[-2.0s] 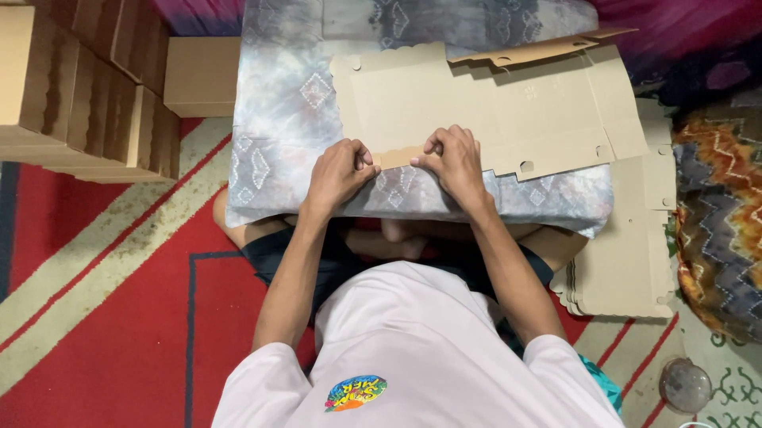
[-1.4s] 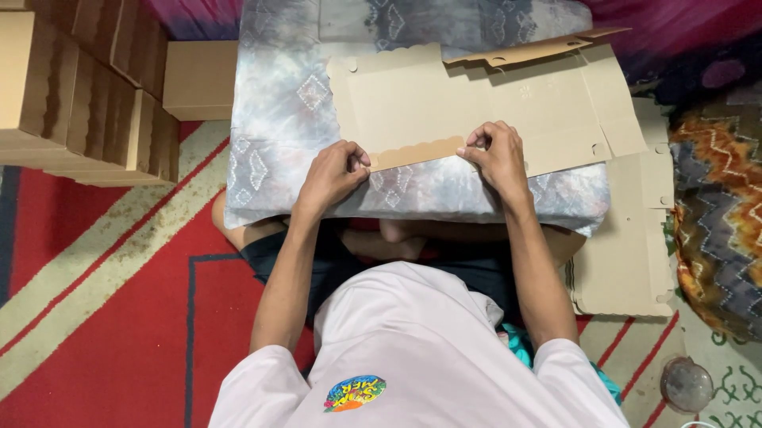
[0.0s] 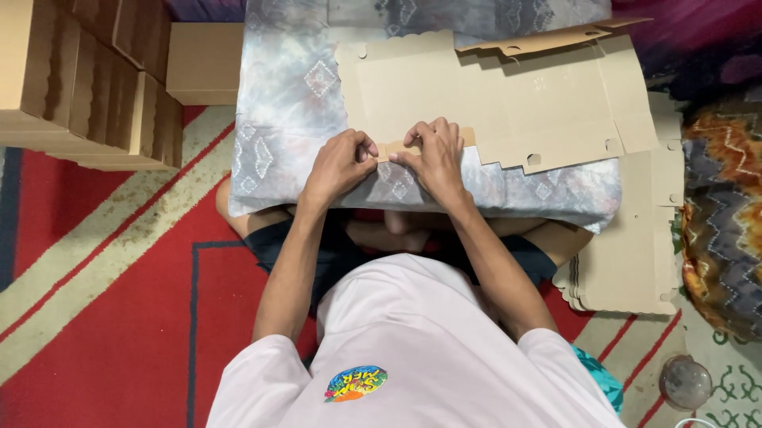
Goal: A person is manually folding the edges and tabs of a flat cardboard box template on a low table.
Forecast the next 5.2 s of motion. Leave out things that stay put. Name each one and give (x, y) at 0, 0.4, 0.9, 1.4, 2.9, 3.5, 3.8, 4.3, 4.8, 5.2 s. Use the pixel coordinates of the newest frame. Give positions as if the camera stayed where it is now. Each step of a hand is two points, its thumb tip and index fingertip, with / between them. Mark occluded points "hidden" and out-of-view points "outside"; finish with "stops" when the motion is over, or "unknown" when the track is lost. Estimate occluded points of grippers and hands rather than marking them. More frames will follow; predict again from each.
right hand: (394, 160)/(409, 146) (443, 152)/(464, 137) (474, 147)/(487, 133) (408, 154)/(417, 143) (473, 148)/(482, 136) (377, 157)/(392, 146) (382, 161)/(396, 148) (437, 154)/(456, 143) (472, 147)/(489, 137) (471, 143)/(474, 138)

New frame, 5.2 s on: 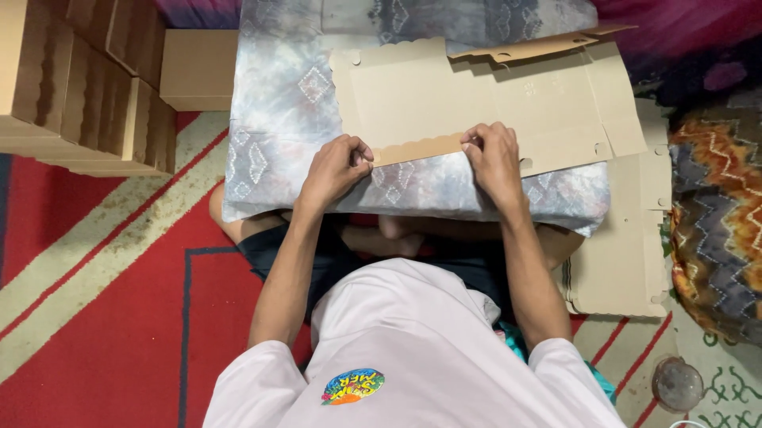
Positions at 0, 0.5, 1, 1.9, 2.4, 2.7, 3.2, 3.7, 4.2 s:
right hand: (464, 148)/(467, 143) (375, 163)/(390, 154) (423, 159)/(442, 148) (452, 150)/(449, 144) (376, 166)/(383, 157) (378, 165)/(387, 156) (437, 155)/(454, 143) (468, 154)/(474, 142) (401, 166)/(408, 154)

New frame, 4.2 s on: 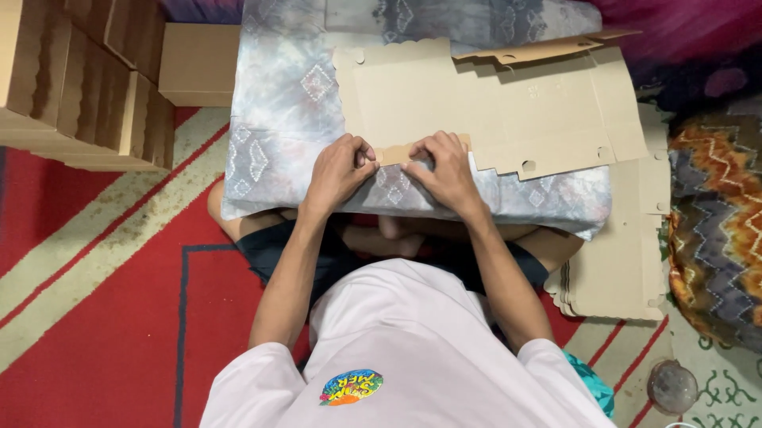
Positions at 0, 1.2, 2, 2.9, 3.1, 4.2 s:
right hand: (404, 167)/(411, 155) (470, 154)/(482, 142) (380, 165)/(399, 157) (459, 154)/(476, 143) (469, 150)/(478, 141) (402, 162)/(418, 150)

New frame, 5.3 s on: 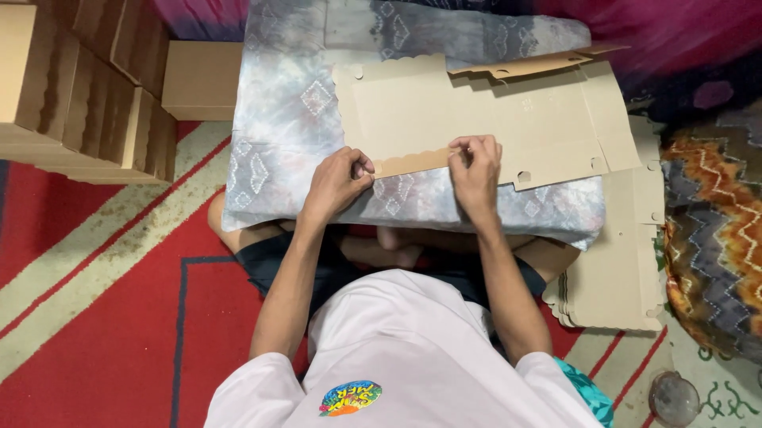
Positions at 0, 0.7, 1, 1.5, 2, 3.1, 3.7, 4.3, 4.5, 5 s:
right hand: (453, 155)/(454, 150) (391, 175)/(405, 162) (432, 170)/(448, 156) (461, 165)/(481, 150) (418, 170)/(429, 162) (450, 170)/(467, 159) (385, 172)/(396, 162) (376, 177)/(389, 164) (409, 174)/(423, 162) (455, 170)/(466, 160)

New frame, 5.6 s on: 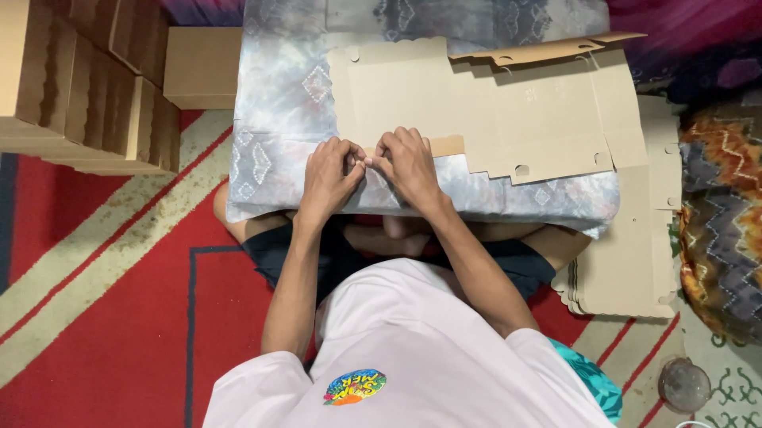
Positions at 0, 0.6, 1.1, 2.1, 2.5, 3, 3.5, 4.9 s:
left hand: (363, 167)/(361, 161) (365, 164)/(361, 161) (363, 164)/(361, 162) (365, 165)/(360, 161) (364, 163)/(360, 161) (362, 164)/(360, 161) (365, 164)/(362, 159) (454, 155)/(443, 144)
right hand: (369, 164)/(381, 156) (449, 154)/(468, 146) (463, 153)/(471, 146) (430, 160)/(447, 144) (461, 139)/(474, 137) (369, 165)/(388, 157) (455, 155)/(474, 147) (463, 154)/(474, 147)

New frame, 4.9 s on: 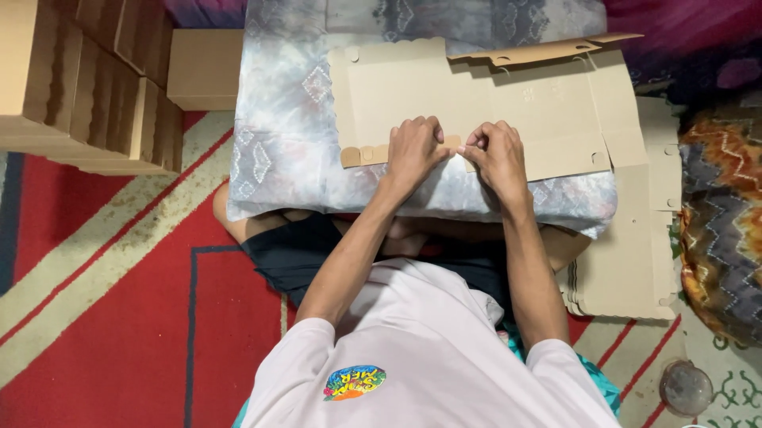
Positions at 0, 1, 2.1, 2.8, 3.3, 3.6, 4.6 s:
flat die-cut cardboard box template: (481, 108) (485, 107) (483, 108) (483, 109) (485, 109) (463, 119) (442, 110)
left hand: (450, 154)/(439, 143) (447, 155)/(433, 107) (437, 156)/(402, 100) (385, 163)/(343, 109) (377, 163)/(359, 146) (341, 171)/(328, 171) (367, 152)/(359, 124)
right hand: (458, 153)/(469, 146) (461, 153)/(473, 145) (460, 152)/(473, 146) (461, 153)/(473, 148) (464, 155)/(476, 149) (492, 167)/(502, 152) (451, 159)/(451, 159)

